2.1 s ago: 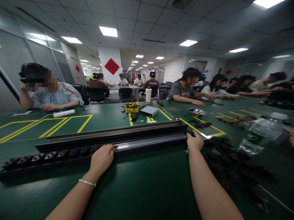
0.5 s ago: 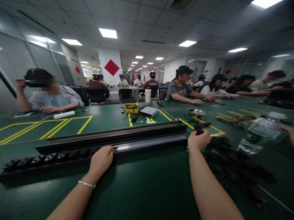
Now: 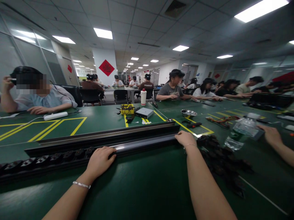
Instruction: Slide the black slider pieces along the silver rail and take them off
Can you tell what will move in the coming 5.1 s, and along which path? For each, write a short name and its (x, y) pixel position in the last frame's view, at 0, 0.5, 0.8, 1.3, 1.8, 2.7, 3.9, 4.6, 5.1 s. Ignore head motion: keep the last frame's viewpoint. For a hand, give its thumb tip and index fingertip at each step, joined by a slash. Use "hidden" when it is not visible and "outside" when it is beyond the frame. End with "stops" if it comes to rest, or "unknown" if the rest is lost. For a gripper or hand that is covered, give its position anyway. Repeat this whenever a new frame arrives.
black slider piece: hidden hidden hidden (94, 149) (90, 150) (100, 148) (106, 146) stops
left hand: (115, 155)/(117, 152) (117, 153)/(118, 151) (118, 153)/(119, 150) (87, 146)/(92, 141) (82, 148)/(88, 145) (84, 148)/(88, 146) (103, 149)/(102, 143) (103, 148)/(105, 144) (103, 148)/(104, 145)
right hand: (176, 136)/(177, 136) (178, 154)/(174, 151) (176, 155)/(175, 151) (116, 151)/(114, 146) (88, 153)/(89, 148) (98, 149)/(104, 145) (107, 147)/(108, 147) stops

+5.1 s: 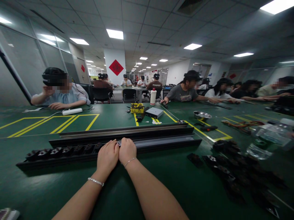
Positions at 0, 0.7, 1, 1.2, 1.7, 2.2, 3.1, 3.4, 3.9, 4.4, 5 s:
right hand: (121, 144)/(121, 144) (120, 144)/(123, 143) (120, 144)/(123, 143) (121, 144)/(123, 143) (122, 144)/(123, 142) (121, 144)/(125, 142) (120, 144)/(125, 142) stops

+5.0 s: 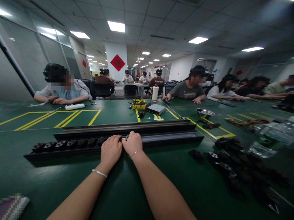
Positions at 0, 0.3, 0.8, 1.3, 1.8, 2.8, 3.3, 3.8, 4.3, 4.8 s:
black slider piece: (127, 137) (128, 137) (129, 138) (131, 138) (132, 138) (135, 137) (137, 137) (139, 137) (140, 137) (142, 137)
left hand: (118, 142)/(121, 137) (119, 142)/(121, 137) (119, 142)/(121, 137) (118, 142)/(121, 137) (119, 142)/(121, 137) (119, 142)/(121, 137) (119, 142)/(121, 137) (118, 142)/(121, 137) (118, 142)/(121, 137) (119, 142)/(121, 143)
right hand: (126, 139)/(129, 136) (126, 139)/(131, 136) (127, 139)/(130, 138) (130, 138)/(131, 137) (131, 139)/(132, 134) (134, 138)/(136, 135) (136, 138)/(137, 133) (139, 138)/(139, 131) (140, 138)/(141, 131) (142, 137)/(142, 131)

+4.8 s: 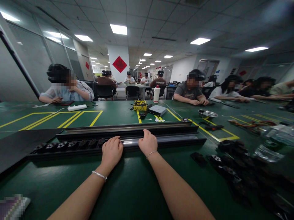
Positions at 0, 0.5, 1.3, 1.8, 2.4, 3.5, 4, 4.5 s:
black slider piece: (143, 138) (147, 137) (148, 137) (149, 137) (151, 137) stops
left hand: (120, 143)/(122, 144) (121, 143)/(123, 147) (122, 143)/(123, 147) (122, 143)/(123, 146) (122, 144)/(123, 147) (122, 143)/(123, 147) (122, 143)/(123, 146) (139, 141)/(142, 141)
right hand: (143, 138)/(143, 132) (146, 138)/(147, 132) (147, 138)/(149, 132) (148, 138)/(150, 132) (150, 138)/(152, 132) (150, 138)/(153, 138) stops

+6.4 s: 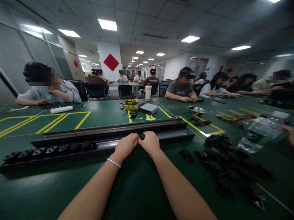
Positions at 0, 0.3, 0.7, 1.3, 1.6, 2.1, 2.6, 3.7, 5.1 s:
right hand: (139, 138)/(142, 136) (139, 138)/(142, 136) (139, 138)/(142, 136) (139, 138)/(142, 138) (139, 138)/(142, 138) (140, 138)/(143, 135) (141, 138)/(143, 133) (144, 137)/(144, 132) (145, 137)/(146, 131)

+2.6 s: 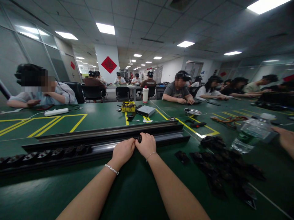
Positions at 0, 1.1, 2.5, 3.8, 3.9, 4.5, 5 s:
black slider piece: (140, 139) (141, 138) (142, 138) (145, 137) (147, 137) stops
left hand: (135, 143)/(133, 146) (133, 143)/(133, 145) (132, 145)/(131, 145) (132, 147)/(132, 148) stops
right hand: (137, 140)/(140, 136) (140, 139)/(141, 134) (142, 140)/(142, 134) (146, 139)/(145, 131) (147, 138)/(147, 132) (147, 138)/(150, 132) (147, 138)/(150, 131)

